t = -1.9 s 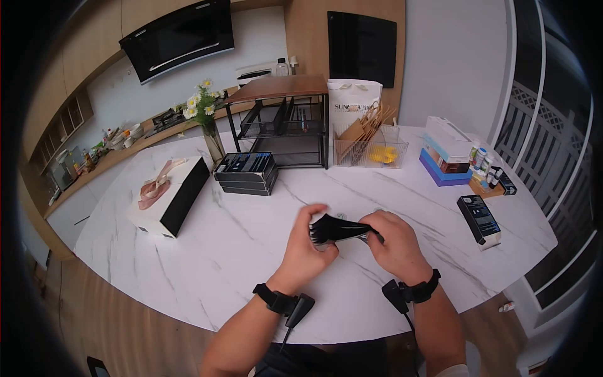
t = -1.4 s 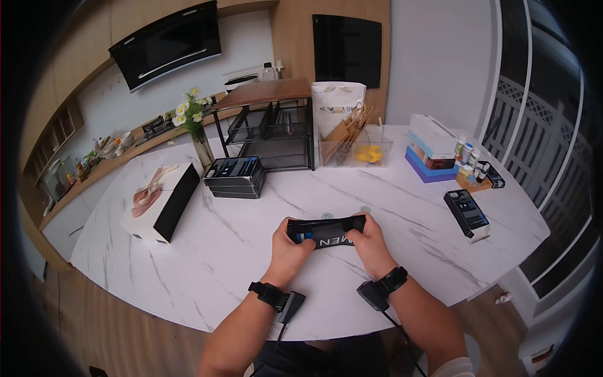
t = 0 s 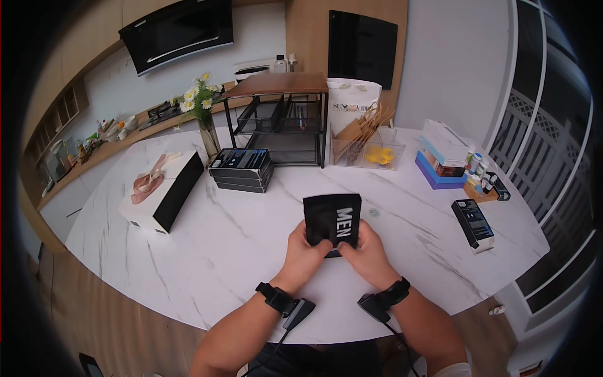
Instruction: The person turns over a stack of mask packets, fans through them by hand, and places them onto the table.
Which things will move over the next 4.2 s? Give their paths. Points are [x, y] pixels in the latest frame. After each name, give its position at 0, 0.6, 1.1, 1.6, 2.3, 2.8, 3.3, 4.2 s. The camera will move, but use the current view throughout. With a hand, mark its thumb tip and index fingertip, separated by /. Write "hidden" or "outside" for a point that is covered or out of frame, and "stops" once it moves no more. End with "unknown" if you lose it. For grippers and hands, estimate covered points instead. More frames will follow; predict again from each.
stack of black mask packets: [333, 222] [330, 228] [333, 231] [330, 235] [331, 234] [351, 205] [322, 226] [347, 245]
left hand: [330, 243]/[326, 221] [311, 231]/[308, 222] [306, 210]/[311, 227] [303, 211]/[309, 226] [304, 208]/[311, 227] [340, 232]/[320, 222] [323, 237]/[342, 225] [348, 252]/[355, 250]
right hand: [342, 244]/[343, 228] [357, 234]/[364, 210] [354, 239]/[364, 204] [355, 243]/[357, 204] [352, 241]/[353, 214] [365, 227]/[377, 208] [347, 234]/[352, 220] [352, 234]/[338, 236]

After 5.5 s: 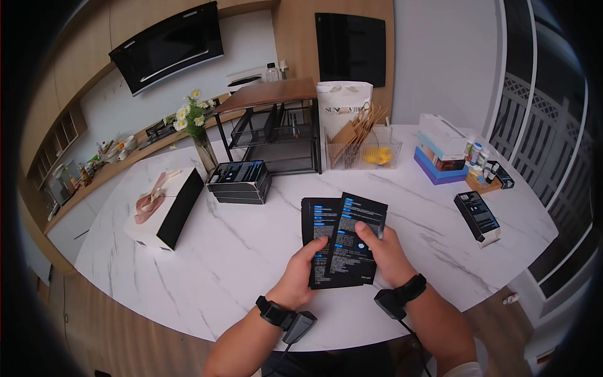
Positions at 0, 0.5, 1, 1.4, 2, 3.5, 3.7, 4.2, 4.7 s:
stack of black mask packets: [345, 241] [340, 239] [346, 242] [345, 241] [348, 246] [339, 233] [339, 231] [337, 237] [331, 242]
left hand: [324, 239]/[341, 238] [325, 236]/[333, 233] [327, 234]/[343, 236] [325, 234]/[340, 236] [348, 261]/[352, 253] [322, 238]/[337, 234] [324, 239]/[330, 232] [323, 233]/[335, 232] [324, 238]/[332, 236]
right hand: [361, 223]/[352, 224] [362, 224]/[355, 221] [357, 228]/[354, 226] [357, 227]/[356, 224] [352, 231]/[357, 226] [362, 222]/[358, 220] [370, 218]/[366, 217] [353, 232]/[352, 235] [348, 237]/[343, 231]

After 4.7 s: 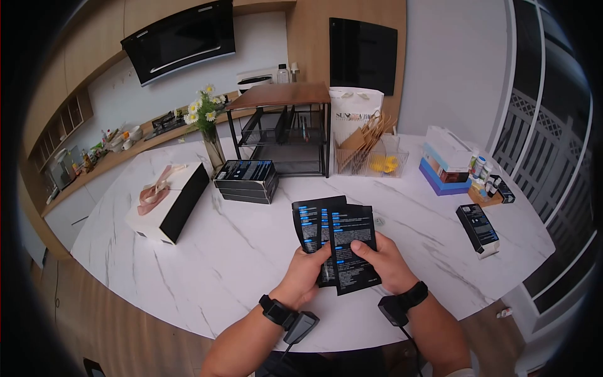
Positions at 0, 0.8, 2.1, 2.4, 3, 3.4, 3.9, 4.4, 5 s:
stack of black mask packets: [337, 245] [340, 242] [345, 231] [342, 241] [343, 240] [346, 246] [347, 236] [341, 244] [352, 234]
left hand: [331, 241]/[339, 239] [327, 235]/[338, 234] [314, 229]/[328, 230] [324, 233]/[331, 234] [330, 237]/[337, 235] [329, 236]/[343, 237] [318, 230]/[334, 233] [328, 234]/[338, 235] [319, 230]/[333, 234]
right hand: [356, 241]/[350, 235] [358, 242]/[354, 235] [379, 227]/[375, 219] [367, 238]/[360, 228] [369, 236]/[364, 223] [363, 242]/[357, 232] [375, 230]/[374, 220] [363, 241]/[361, 227] [381, 228]/[380, 217]

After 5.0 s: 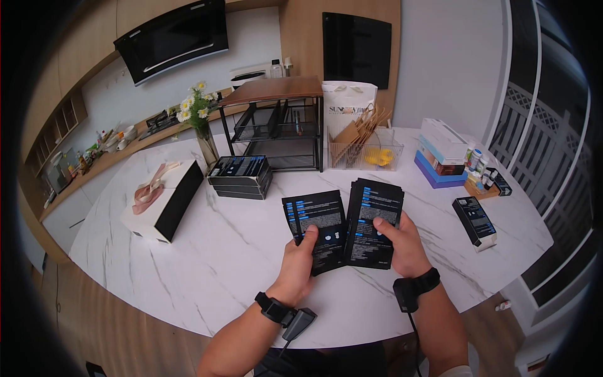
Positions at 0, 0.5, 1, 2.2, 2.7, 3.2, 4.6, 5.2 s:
stack of black mask packets: [347, 228] [344, 238] [346, 237] [345, 235] [344, 235] [340, 236] [337, 237] [336, 239]
left hand: [313, 225]/[327, 228] [321, 229]/[337, 234] [323, 232]/[335, 236] [337, 256]/[336, 235] [320, 245]/[323, 229] [326, 244]/[320, 231] [325, 246]/[308, 217] [320, 246]/[314, 233]
right hand: [376, 221]/[374, 210] [359, 234]/[357, 221] [362, 233]/[357, 219] [343, 257]/[336, 239] [366, 232]/[383, 202] [359, 239]/[363, 223] [360, 237]/[365, 223] [354, 242]/[357, 232]

